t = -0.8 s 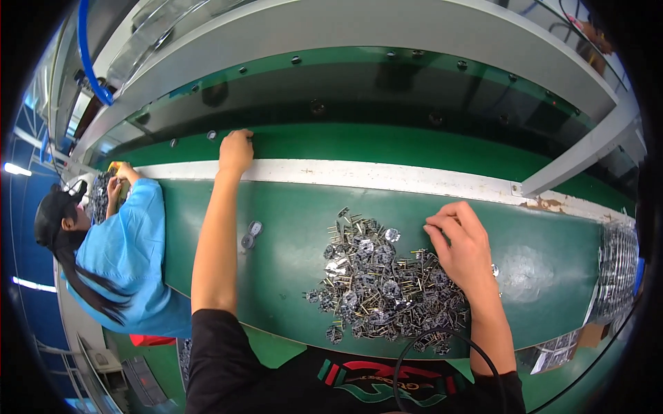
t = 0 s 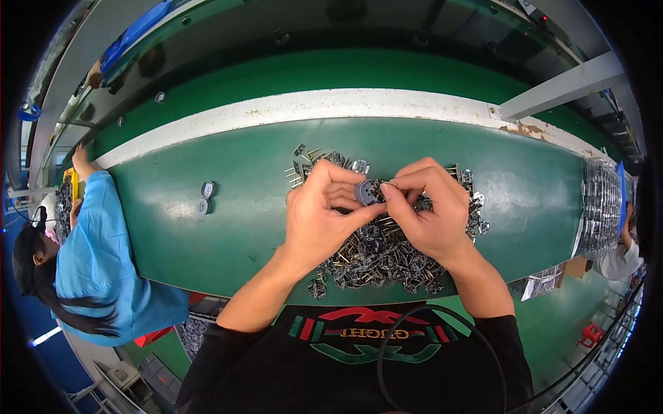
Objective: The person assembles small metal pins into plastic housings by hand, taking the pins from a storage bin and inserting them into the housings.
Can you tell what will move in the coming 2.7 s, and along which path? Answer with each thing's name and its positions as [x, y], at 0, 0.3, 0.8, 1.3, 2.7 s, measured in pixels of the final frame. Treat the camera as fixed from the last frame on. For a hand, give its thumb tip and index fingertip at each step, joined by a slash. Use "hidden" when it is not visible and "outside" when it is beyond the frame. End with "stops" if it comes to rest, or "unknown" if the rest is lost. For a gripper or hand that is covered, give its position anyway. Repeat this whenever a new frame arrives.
gray plastic housing: [367, 193] [368, 194] [347, 177] [256, 64] hidden
left hand: [381, 205]/[359, 178] [378, 203]/[353, 182] [347, 188]/[338, 167] [257, 59]/[252, 56] [334, 171]/[334, 131]
right hand: [384, 187]/[397, 184] [376, 192]/[391, 192] [380, 202]/[374, 182] [445, 176]/[444, 159] [393, 178]/[393, 159]

